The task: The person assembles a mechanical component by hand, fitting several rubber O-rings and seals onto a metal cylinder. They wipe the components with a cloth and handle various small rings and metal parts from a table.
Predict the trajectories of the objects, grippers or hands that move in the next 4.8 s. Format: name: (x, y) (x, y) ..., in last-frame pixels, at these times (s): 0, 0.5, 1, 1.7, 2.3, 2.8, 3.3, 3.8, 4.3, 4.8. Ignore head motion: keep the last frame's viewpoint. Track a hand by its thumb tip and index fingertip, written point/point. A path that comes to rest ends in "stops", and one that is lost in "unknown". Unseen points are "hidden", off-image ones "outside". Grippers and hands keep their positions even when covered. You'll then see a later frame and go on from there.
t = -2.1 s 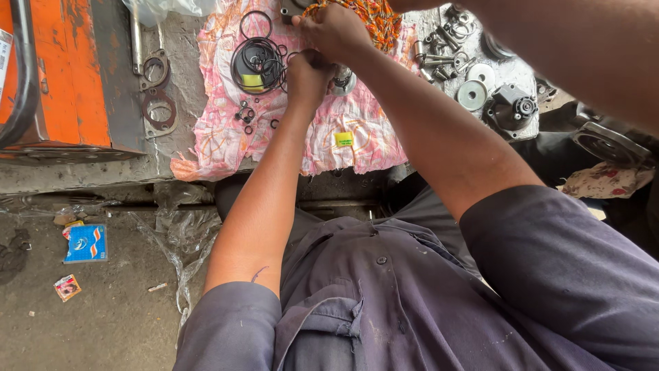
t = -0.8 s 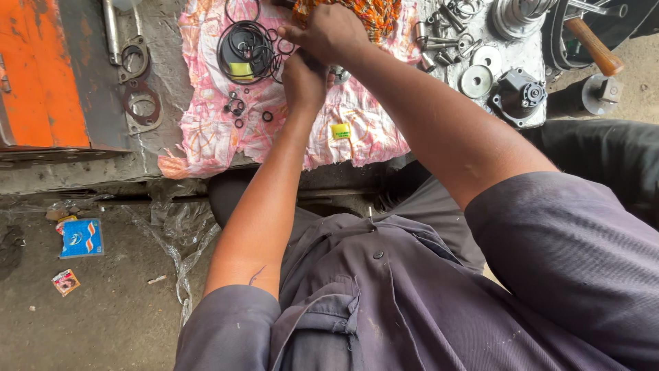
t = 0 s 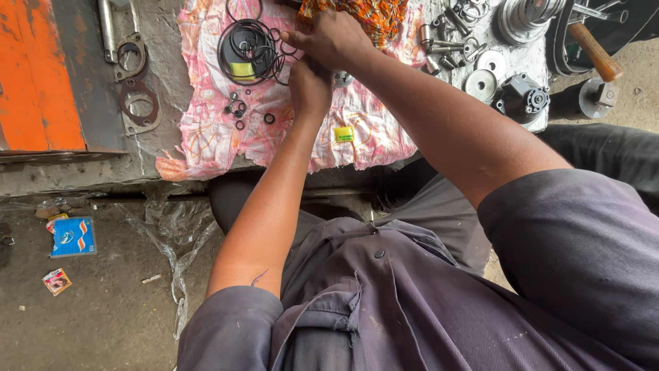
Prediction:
left hand: (330, 57)/(326, 56) (331, 60)/(328, 64) (335, 82)/(328, 61) (349, 78)/(331, 48) (348, 79)/(330, 53) (347, 83)/(330, 56) (349, 83)/(330, 52) (349, 77)/(330, 43) (350, 78)/(332, 44) (352, 65)/(346, 48)
right hand: (283, 36)/(326, 46) (284, 35)/(327, 43) (284, 36)/(328, 45) (284, 43)/(329, 49) (288, 35)/(319, 48) (287, 36)/(319, 53) (284, 43)/(321, 51) (285, 43)/(318, 39) (281, 19)/(312, 20) outside/(322, 6)

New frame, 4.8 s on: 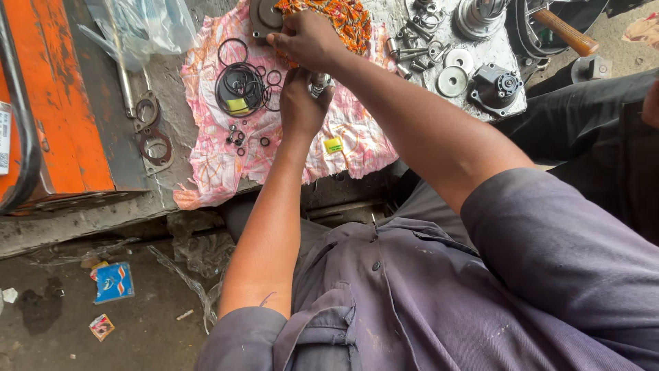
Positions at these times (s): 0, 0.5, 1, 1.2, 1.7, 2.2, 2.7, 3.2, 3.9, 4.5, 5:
small stepped metal cylinder: hidden (315, 78) (316, 73) (321, 65) (328, 119) (333, 159) (328, 160) (337, 159) (328, 157) (317, 76) (311, 72)
left hand: (326, 88)/(318, 75) (324, 91)/(315, 67) (323, 93)/(303, 56) (316, 86)/(305, 51) (330, 134)/(325, 101) (335, 166)/(339, 153) (327, 165)/(324, 147) (335, 171)/(334, 152) (329, 164)/(326, 146) (306, 92)/(309, 70) (302, 83)/(302, 64)
right hand: (271, 40)/(292, 46) (315, 79)/(323, 69) (318, 66)/(328, 68) (322, 51)/(329, 58) (326, 95)/(323, 108) (344, 145)/(326, 146) (341, 169)/(338, 154) (341, 159)/(343, 155) (343, 163)/(335, 151) (324, 83)/(320, 81) (314, 83)/(314, 80)

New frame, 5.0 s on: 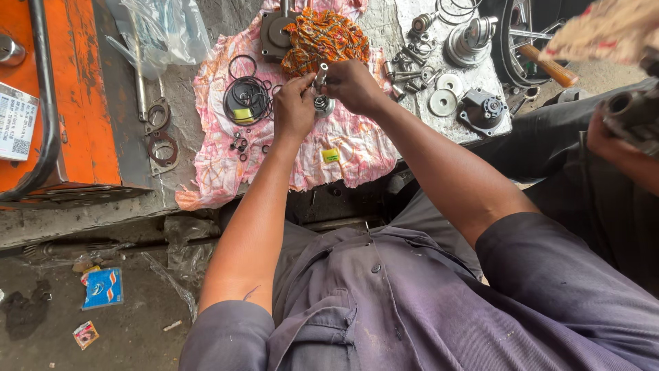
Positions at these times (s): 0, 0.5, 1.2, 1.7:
right hand: (322, 88)/(323, 85) (319, 84)/(320, 74) (320, 80)/(323, 70) (314, 81)/(316, 67)

